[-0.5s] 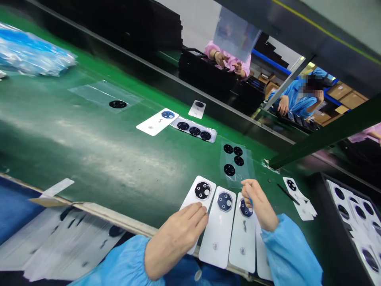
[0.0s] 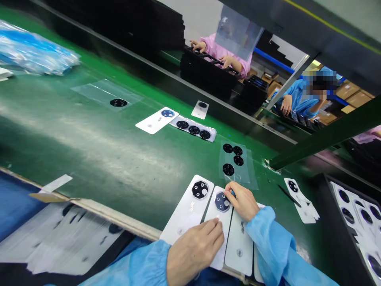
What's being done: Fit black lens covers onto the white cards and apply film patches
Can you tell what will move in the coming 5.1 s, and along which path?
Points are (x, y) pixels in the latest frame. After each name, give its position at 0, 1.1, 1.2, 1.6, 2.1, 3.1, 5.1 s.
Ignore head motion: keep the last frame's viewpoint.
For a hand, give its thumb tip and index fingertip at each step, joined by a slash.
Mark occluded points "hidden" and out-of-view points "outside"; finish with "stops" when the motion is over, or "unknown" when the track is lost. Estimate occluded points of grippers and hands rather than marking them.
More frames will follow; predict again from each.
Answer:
left hand: (217, 237)/(221, 235) (246, 245)/(247, 250) (247, 245)/(248, 250) (247, 244)/(249, 247) (245, 245)/(248, 245) (269, 256)/(273, 258) outside
right hand: (227, 191)/(226, 195) (253, 201)/(253, 202) (249, 201)/(249, 201) (249, 197)/(248, 201) (249, 211)/(248, 216) (266, 206)/(267, 210) unknown

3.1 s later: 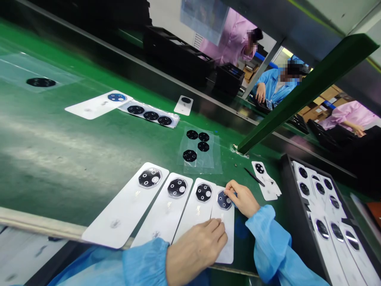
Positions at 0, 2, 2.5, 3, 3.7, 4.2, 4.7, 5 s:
white phone back card: (127, 207) (127, 207) (127, 207) (127, 207) (123, 211) (111, 209) (134, 211) (147, 204)
left hand: (219, 238)/(224, 239) outside outside/(183, 283) (134, 185)/(148, 162) (128, 197)/(145, 171) (107, 197)/(131, 156) (128, 193)/(148, 162) (143, 185)/(159, 160)

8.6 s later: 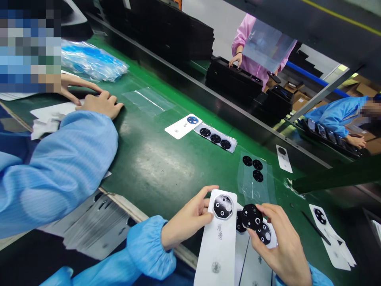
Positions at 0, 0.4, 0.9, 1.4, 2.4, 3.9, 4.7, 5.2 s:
white phone back card: (218, 240) (223, 231) (222, 240) (220, 245) (220, 244) (220, 246) (218, 250) (216, 249)
round black lens cover: (252, 217) (252, 216) (241, 212) (229, 214) (229, 215) stops
left hand: (222, 216)/(220, 191) (219, 208)/(212, 186) (225, 217)/(221, 189) (224, 225)/(227, 191) (224, 227)/(227, 191) (223, 218)/(225, 191) (219, 208)/(225, 192) (218, 208)/(224, 191)
right hand: (254, 226)/(257, 208) (253, 225)/(257, 207) (244, 222)/(245, 204) (236, 224)/(232, 206) (234, 223)/(231, 206) (235, 222)/(231, 211) (235, 223)/(230, 213) (234, 223)/(230, 214)

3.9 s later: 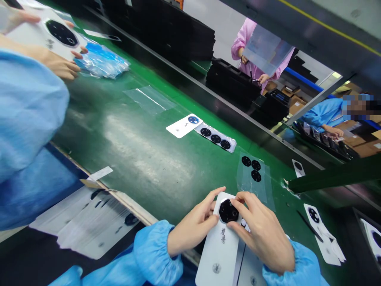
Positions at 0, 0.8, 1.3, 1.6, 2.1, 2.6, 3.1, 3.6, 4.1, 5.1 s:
white phone back card: (221, 241) (218, 248) (215, 248) (212, 250) (208, 252) (210, 253) (207, 257) (206, 258) (205, 259) hidden
round black lens cover: (229, 211) (228, 216) (227, 215) (225, 216) (224, 219) (225, 221) (224, 222) (222, 221) (222, 222) (236, 229)
left hand: (224, 214)/(226, 189) (221, 205)/(225, 190) (219, 205)/(225, 189) (218, 205)/(224, 189) (215, 199)/(222, 190) (215, 199)/(223, 190) (220, 206)/(223, 188) (220, 208)/(223, 188) (220, 207)/(222, 188) (233, 224)/(225, 189)
right hand: (236, 218)/(231, 207) (235, 220)/(231, 210) (235, 219)/(231, 211) (234, 218)/(230, 212) (230, 219)/(230, 213) (230, 219)/(230, 214) (228, 222)/(231, 212) (227, 224)/(229, 211) (223, 225)/(228, 208) (243, 214)/(237, 217)

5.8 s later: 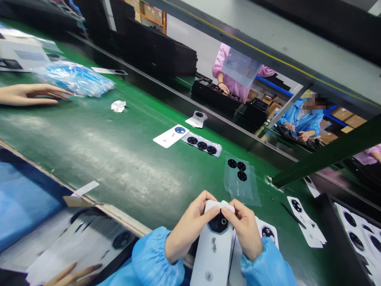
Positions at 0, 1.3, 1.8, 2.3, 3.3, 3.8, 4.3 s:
white phone back card: (213, 248) (280, 182) (263, 152) (264, 159) stops
white phone back card: (236, 258) (236, 258) (225, 238) (222, 230) (214, 238) stops
round black lens cover: (218, 220) (281, 164) (260, 146) (263, 154) stops
round black lens cover: (242, 176) (242, 176) (242, 176) (242, 176) (244, 176) (249, 175) (249, 206)
left hand: (223, 205)/(216, 208) (229, 176)/(230, 175) (222, 241)/(234, 203) (225, 229)/(221, 189) (223, 223)/(216, 189) (222, 224)/(218, 192) (223, 222)/(219, 192)
right hand: (224, 207)/(230, 219) (269, 193)/(265, 194) (260, 154)/(260, 154) (253, 164)/(253, 161) (242, 181)/(242, 173) (249, 180)/(248, 172) (253, 217)/(249, 201)

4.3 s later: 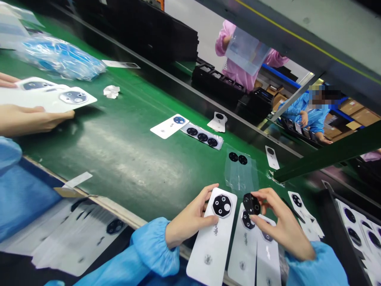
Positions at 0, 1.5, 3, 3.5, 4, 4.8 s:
white phone back card: (213, 238) (214, 234) (212, 236) (206, 238) stops
round black lens cover: (251, 204) (222, 204) (221, 204) (218, 208) (218, 209) (214, 209)
left hand: (223, 218)/(219, 186) (220, 214)/(222, 190) (220, 214)/(221, 189) (214, 199)/(219, 190) (216, 205)/(218, 189) (217, 205)/(218, 188)
right hand: (254, 214)/(251, 197) (229, 218)/(225, 201) (227, 216)/(222, 202) (224, 219)/(222, 205) (223, 218)/(221, 204) (228, 218)/(224, 206)

